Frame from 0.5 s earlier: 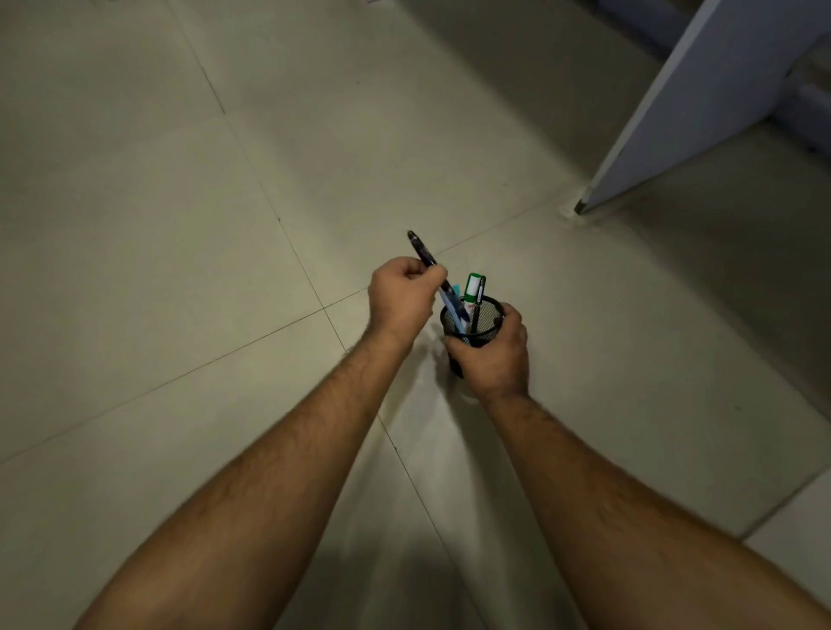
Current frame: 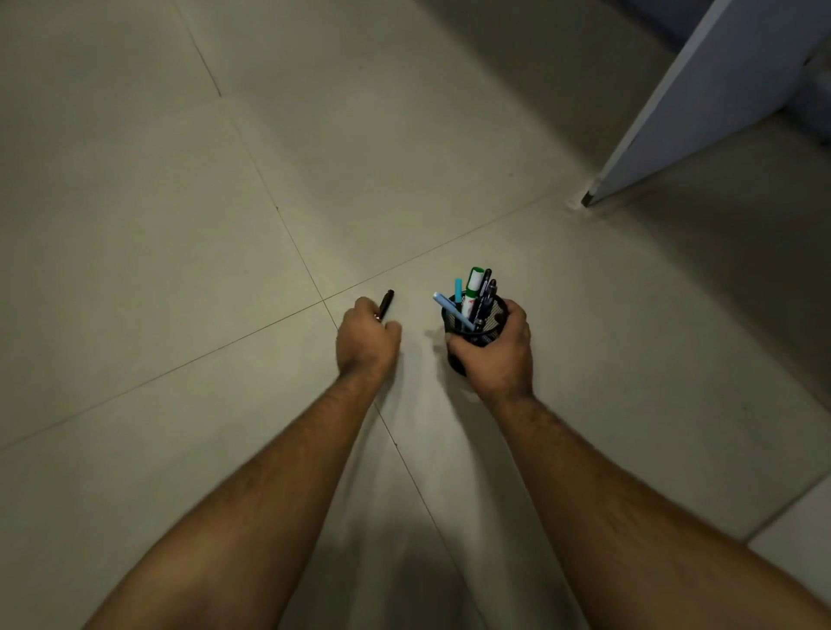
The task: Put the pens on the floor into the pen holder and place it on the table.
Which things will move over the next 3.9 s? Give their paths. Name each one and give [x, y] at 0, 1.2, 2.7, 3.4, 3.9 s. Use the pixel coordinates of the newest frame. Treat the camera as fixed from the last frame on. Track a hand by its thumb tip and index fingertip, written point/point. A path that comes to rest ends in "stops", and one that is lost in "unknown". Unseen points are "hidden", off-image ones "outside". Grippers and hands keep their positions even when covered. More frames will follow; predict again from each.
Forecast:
left hand: [390, 321]/[378, 314] [438, 298]/[443, 285] unknown

